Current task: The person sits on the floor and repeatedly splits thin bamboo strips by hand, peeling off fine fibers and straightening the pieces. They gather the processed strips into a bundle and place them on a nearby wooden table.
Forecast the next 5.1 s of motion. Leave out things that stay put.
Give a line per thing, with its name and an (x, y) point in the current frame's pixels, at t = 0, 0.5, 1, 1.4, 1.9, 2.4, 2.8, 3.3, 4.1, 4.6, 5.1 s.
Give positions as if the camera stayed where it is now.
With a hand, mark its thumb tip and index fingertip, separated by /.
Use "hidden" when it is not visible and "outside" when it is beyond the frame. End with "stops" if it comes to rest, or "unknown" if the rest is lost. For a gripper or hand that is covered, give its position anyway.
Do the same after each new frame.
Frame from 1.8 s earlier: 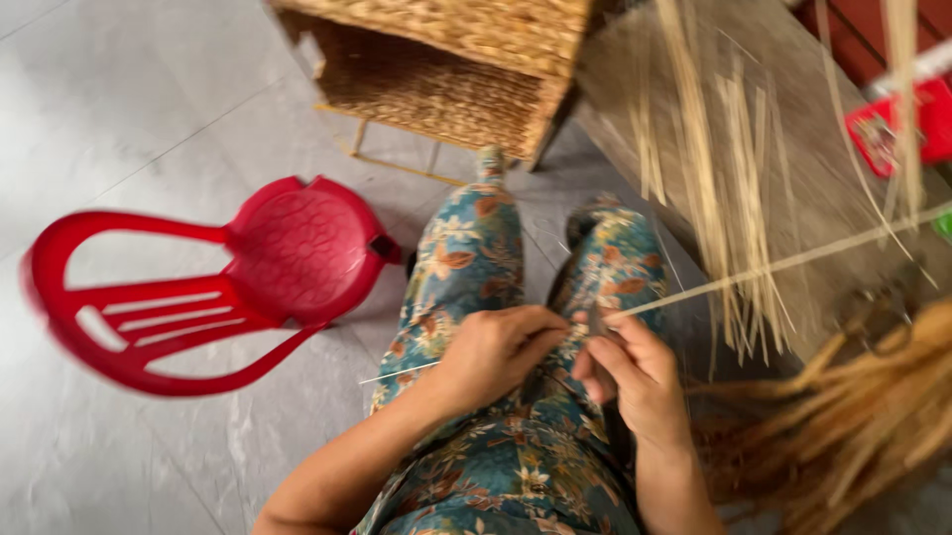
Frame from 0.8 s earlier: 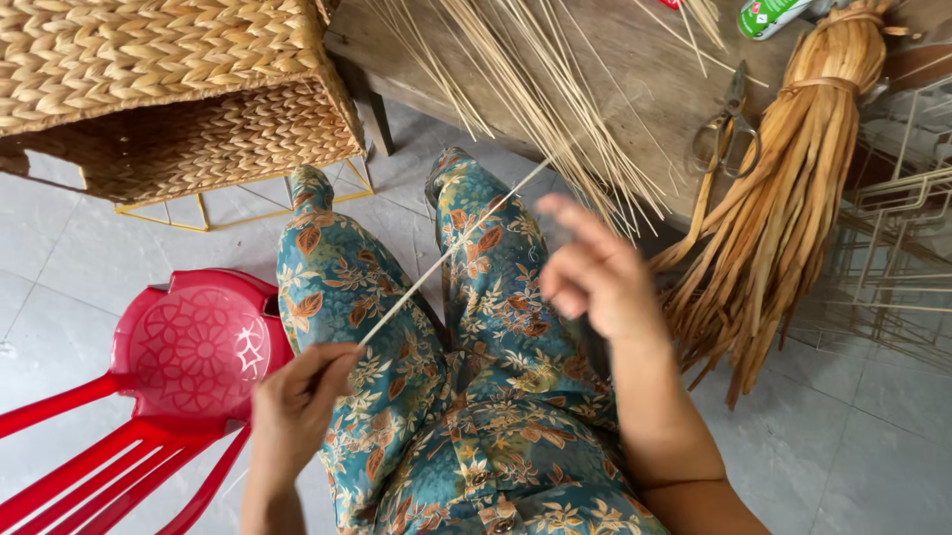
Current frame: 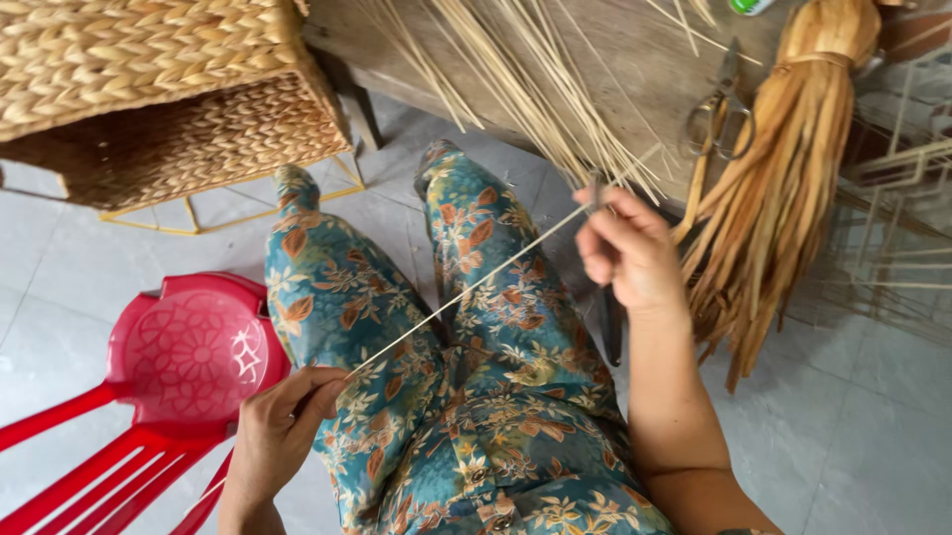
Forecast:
knife with red and black handle: (605, 267) (543, 282) (503, 287) (598, 273) (522, 313) (502, 279) (607, 277) (544, 290) (630, 260) (503, 266) (575, 227)
single thin bamboo strip: (446, 306) (453, 266) (480, 282) (434, 322) (444, 261) (475, 277) (456, 316) (441, 299) (463, 262) (425, 304) (513, 154)
left hand: (339, 386)/(343, 377) (356, 368)/(365, 360) (389, 369)/(395, 362) (345, 393)/(345, 385) (369, 365)/(380, 358) (393, 369)/(401, 361) (358, 393)/(367, 387) (369, 382)/(376, 374) (287, 387)/(304, 378) (295, 261)/(307, 256) (422, 204)/(431, 192)
right hand: (603, 214)/(586, 198) (546, 276)/(524, 244) (502, 288)/(479, 272) (597, 219)/(585, 207) (515, 306)/(484, 265) (500, 277)/(478, 265) (610, 222)/(595, 203) (536, 278)/(512, 241) (635, 203)/(618, 183) (500, 281)/(476, 264) (551, 224)/(544, 217)

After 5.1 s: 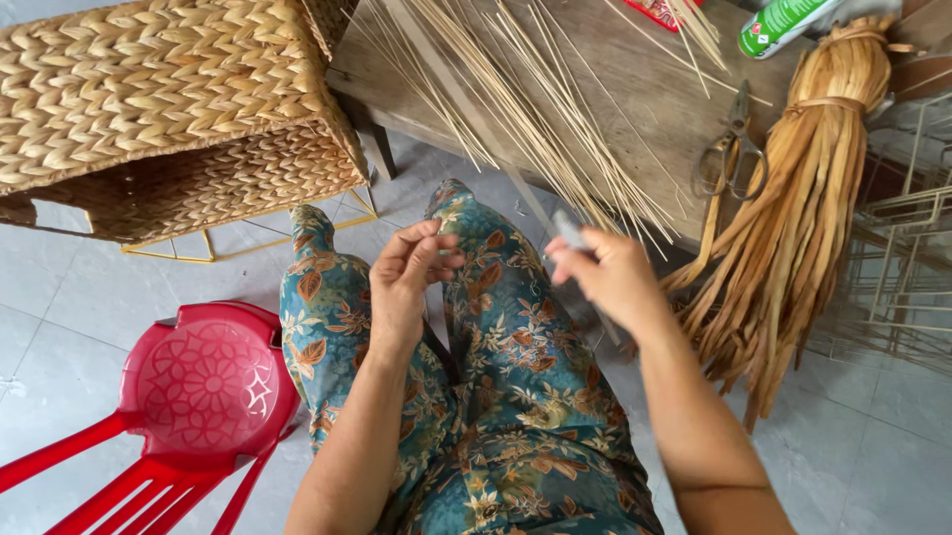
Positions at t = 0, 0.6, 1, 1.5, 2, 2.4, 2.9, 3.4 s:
knife with red and black handle: (583, 259) (585, 155) (592, 137) (597, 141) (627, 127) (640, 118) (554, 130) (602, 148)
bundle of long bamboo strips: (521, 119) (521, 119) (521, 119) (521, 119) (521, 119) (521, 119) (518, 115) (557, 132)
bunch of shorter bamboo strips: (583, 126) (583, 126) (583, 126) (596, 110) (603, 117) stops
left hand: (429, 238)/(438, 225) (408, 229)/(417, 222) (410, 226)/(417, 218) (404, 223)/(412, 214) (398, 220)/(408, 212) stops
right hand: (559, 256)/(551, 248) (569, 163)/(576, 159) (587, 143)/(577, 141) (589, 149)/(596, 155) (610, 148)/(611, 147) (614, 132)/(622, 122) (538, 143)/(550, 142) (561, 144)/(562, 140)

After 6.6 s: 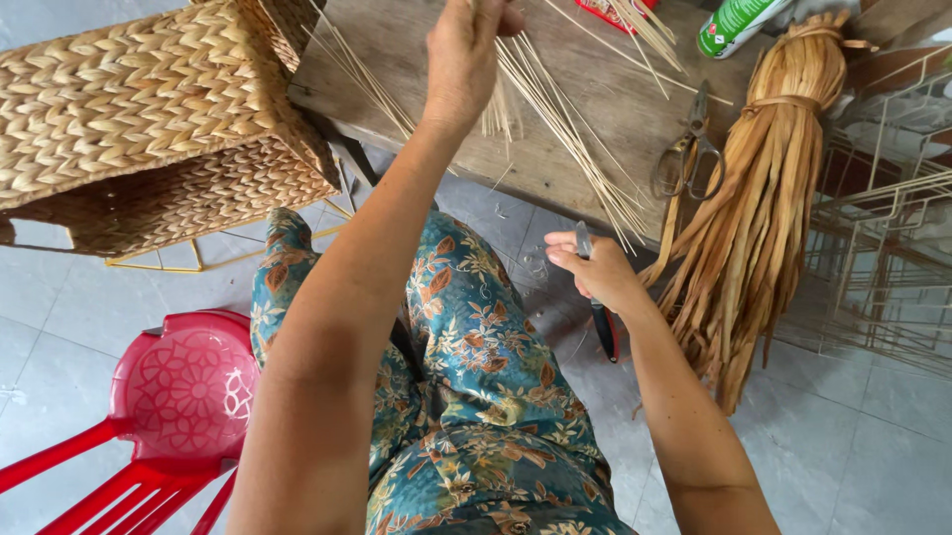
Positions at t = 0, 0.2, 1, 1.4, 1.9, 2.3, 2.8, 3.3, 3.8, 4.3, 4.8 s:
knife with red and black handle: (593, 290) (606, 291) (570, 265) (509, 325) (524, 380) (529, 364) (598, 331) (604, 334) (541, 358) (513, 217) (501, 116)
bundle of long bamboo strips: (491, 52) (430, 23) (262, 200) (325, 205) (342, 214) (350, 211) (370, 93) (425, 62) (246, 249) (205, 266) (209, 250)
left hand: outside/(503, 8) outside (315, 195)/(331, 188) (368, 230)/(397, 225) (304, 214)/(352, 206) (351, 230)/(386, 220) (339, 64)/(370, 61) (404, 29)/(424, 37) (210, 210)/(231, 203) (203, 257)/(220, 245) (210, 246)/(224, 237)
right hand: (556, 255)/(550, 241) (572, 251)/(564, 238) (526, 245)/(529, 216) (482, 327)/(483, 325) (497, 390)/(511, 403) (500, 372)/(514, 389) (564, 291)/(563, 267) (588, 290)/(572, 282) (539, 303)/(518, 299) (502, 237)/(499, 212) (506, 133)/(507, 105)

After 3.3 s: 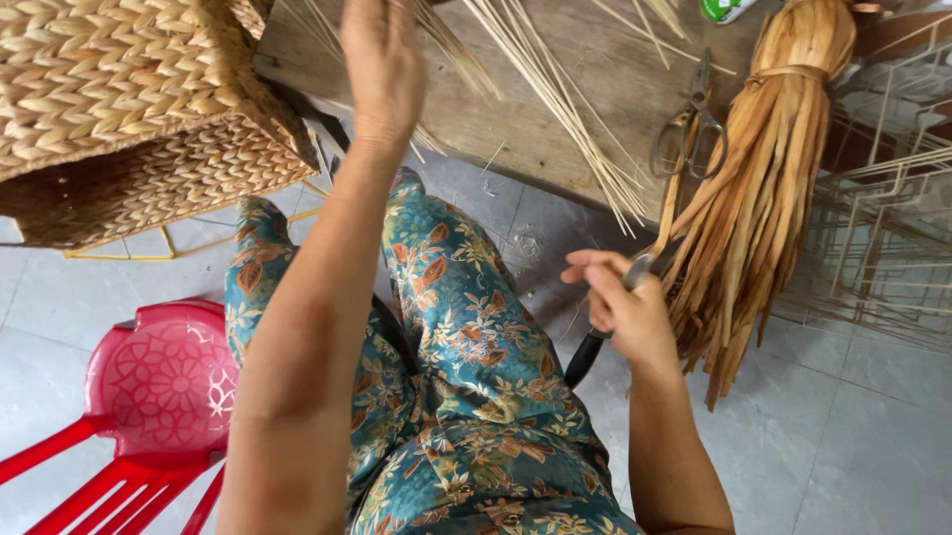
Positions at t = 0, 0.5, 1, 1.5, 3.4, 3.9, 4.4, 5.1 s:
knife with red and black handle: (610, 315) (550, 338) (523, 189) (506, 81) (536, 146) stops
bundle of long bamboo strips: (424, 18) (230, 230) (185, 248) (188, 231) (205, 210) (227, 271) (238, 267) (248, 263)
left hand: outside (187, 187)/(210, 180) (182, 239)/(200, 225) (190, 226)/(205, 215) (208, 211)/(227, 199) (181, 252)/(204, 250) (184, 243)/(207, 242) (198, 233)/(221, 233)
right hand: (594, 269)/(577, 261) (544, 284)/(522, 280) (503, 214)/(499, 187) (505, 101)/(506, 70) unknown

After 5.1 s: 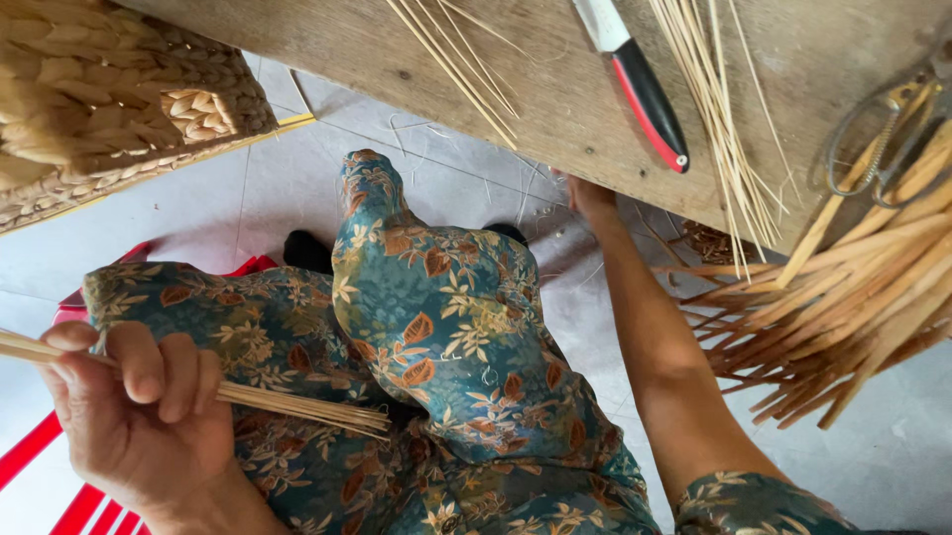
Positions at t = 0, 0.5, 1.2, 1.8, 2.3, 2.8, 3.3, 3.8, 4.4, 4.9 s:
bundle of long bamboo strips: (164, 380) (123, 416) (111, 467) (96, 455) (60, 474) outside outside outside outside outside
left hand: (56, 366)/(96, 356) (87, 413)/(124, 403) (12, 480)/(49, 466) (44, 460)/(59, 464) outside/(27, 496) outside outside outside outside outside
right hand: (561, 161)/(558, 173) (573, 266)/(563, 263) (479, 161)/(480, 147) (469, 102)/(481, 80) (470, 195)/(470, 185) (502, 316)/(489, 298) outside outside outside outside

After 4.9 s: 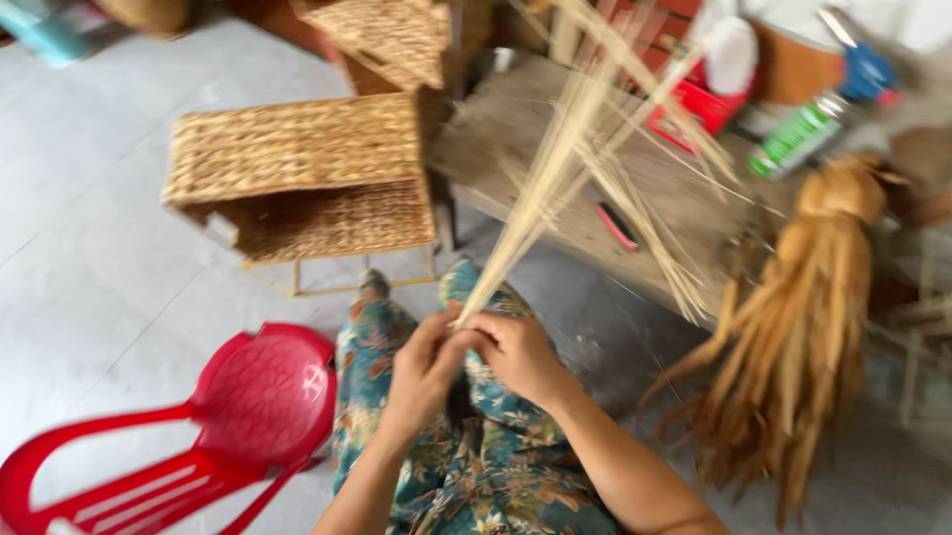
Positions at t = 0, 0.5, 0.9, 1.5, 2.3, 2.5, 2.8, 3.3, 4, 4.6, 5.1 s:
bundle of long bamboo strips: (521, 230) (504, 255) (510, 235) (521, 231) (487, 241) (479, 243) (537, 261) (527, 274) (486, 285) (445, 250) (328, 233)
left hand: (463, 340)/(462, 315) (467, 348)/(464, 344) (458, 348)/(460, 336) (469, 346)/(472, 336) (448, 348)/(452, 333) (456, 353)/(461, 338) (467, 359)/(469, 337) (473, 362)/(469, 339) (470, 379)/(466, 339) (443, 337)/(444, 326) (423, 334)/(433, 321)
right hand: (462, 337)/(456, 329) (484, 336)/(481, 338) (498, 357)/(493, 360) (513, 318)/(505, 327) (476, 380)/(477, 408) (494, 325)/(483, 343) (482, 406)/(484, 422) (461, 366)/(461, 384) (474, 340)/(468, 348) (440, 378)/(421, 365) (427, 391)/(433, 425)

